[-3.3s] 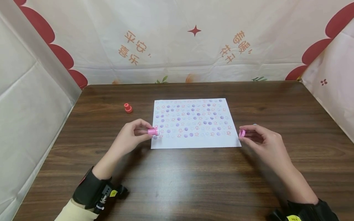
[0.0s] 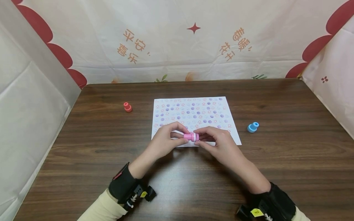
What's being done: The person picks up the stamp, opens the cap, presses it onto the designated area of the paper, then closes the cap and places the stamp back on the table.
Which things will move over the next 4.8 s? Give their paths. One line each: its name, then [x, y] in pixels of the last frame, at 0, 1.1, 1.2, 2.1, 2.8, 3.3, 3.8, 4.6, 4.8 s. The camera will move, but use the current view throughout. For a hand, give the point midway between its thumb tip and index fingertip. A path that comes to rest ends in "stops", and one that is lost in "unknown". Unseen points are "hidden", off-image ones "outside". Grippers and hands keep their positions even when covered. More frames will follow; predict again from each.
pink stamp: [189, 137] [190, 139] [190, 139] [190, 135] [192, 138] [190, 140] [192, 139] [207, 129] [211, 126]
pink stamp cap: [197, 137] [197, 139] [197, 139] [196, 135] [198, 138] [197, 140] [198, 139] [214, 130] [218, 128]
left hand: [194, 137] [195, 139] [195, 139] [195, 136] [197, 139] [195, 141] [195, 139] [187, 133] [183, 131]
right hand: [200, 138] [199, 140] [199, 140] [197, 137] [196, 139] [195, 140] [197, 139] [211, 132] [215, 129]

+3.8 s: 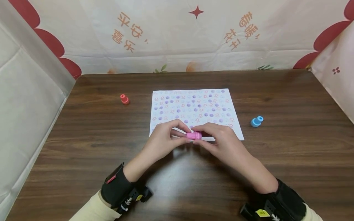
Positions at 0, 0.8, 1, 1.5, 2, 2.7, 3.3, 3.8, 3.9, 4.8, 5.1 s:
pink stamp: [192, 136] [208, 125] [213, 122] [222, 118] [229, 114] [238, 106] [251, 104] [261, 102] [263, 102] [271, 104] [270, 107]
pink stamp cap: [199, 136] [216, 127] [220, 124] [230, 120] [237, 116] [245, 109] [250, 109] [259, 106] [260, 106] [266, 107] [265, 110]
left hand: [196, 136] [186, 129] [183, 127] [177, 124] [172, 120] [165, 117] [158, 115] [152, 114] [151, 114] [149, 113] [148, 113]
right hand: [198, 136] [213, 129] [218, 126] [228, 121] [235, 117] [243, 109] [256, 105] [265, 101] [267, 101] [275, 105] [274, 108]

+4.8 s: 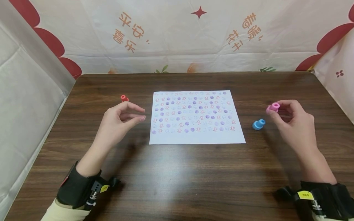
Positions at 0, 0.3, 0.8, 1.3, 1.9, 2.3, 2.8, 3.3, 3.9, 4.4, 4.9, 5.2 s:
pink stamp: [274, 107] [273, 110] [271, 115] [271, 119] stops
pink stamp cap: [269, 110] [268, 113] [267, 118] [267, 123] stops
left hand: [150, 115] [149, 115] [148, 115] [147, 114] [144, 114] [142, 114] [142, 113] [141, 113] [140, 111] [137, 108] [133, 97] [129, 96]
right hand: [278, 107] [277, 111] [277, 116] [276, 120] [275, 120] [277, 118] [282, 110] [277, 104] [264, 109] [260, 110] stops

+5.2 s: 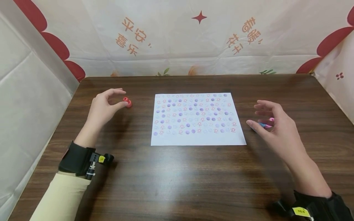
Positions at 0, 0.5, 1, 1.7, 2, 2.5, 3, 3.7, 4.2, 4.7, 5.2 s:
red stamp: [127, 101] [127, 101] [127, 101] [126, 102] [127, 104] [128, 103] [133, 99] [146, 96] [158, 99] [172, 108] [177, 113]
red stamp cap: [129, 105] [129, 105] [129, 105] [129, 106] [129, 107] [131, 106] [137, 101] [151, 97] [164, 101] [177, 109] [182, 115]
left hand: [132, 97] [130, 98] [134, 100] [133, 102] [132, 102] [132, 100] [137, 96] [149, 94] [161, 98] [174, 106] [179, 112]
right hand: [258, 113] [258, 115] [258, 115] [256, 115] [256, 116] [256, 116] [255, 115] [253, 113] [249, 113] [243, 114] [229, 120]

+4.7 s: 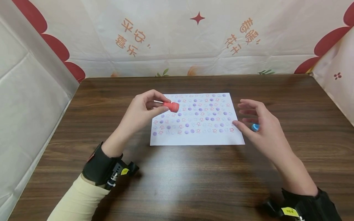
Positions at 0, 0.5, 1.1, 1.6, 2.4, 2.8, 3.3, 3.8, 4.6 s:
red stamp: [170, 106] [175, 112] [184, 122] [189, 129] [190, 132] [190, 132] [189, 133] [181, 126] [156, 119]
red stamp cap: [176, 108] [181, 114] [189, 124] [195, 131] [196, 135] [196, 134] [195, 134] [197, 130] [206, 132]
left hand: [173, 105] [178, 112] [188, 122] [193, 128] [194, 131] [193, 131] [192, 131] [181, 124] [156, 118]
right hand: [242, 113] [227, 120] [209, 128] [203, 132] [198, 136] [199, 135] [199, 135] [203, 131] [210, 133]

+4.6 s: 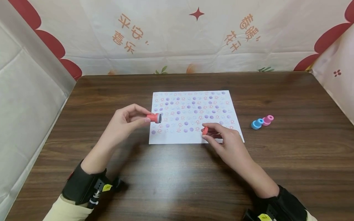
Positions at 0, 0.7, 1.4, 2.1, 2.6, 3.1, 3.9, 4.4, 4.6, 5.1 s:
red stamp: [154, 118] [151, 122] [151, 128] [151, 132] [153, 135] stops
left hand: [155, 117] [153, 122] [155, 128] [158, 133] [160, 136] stops

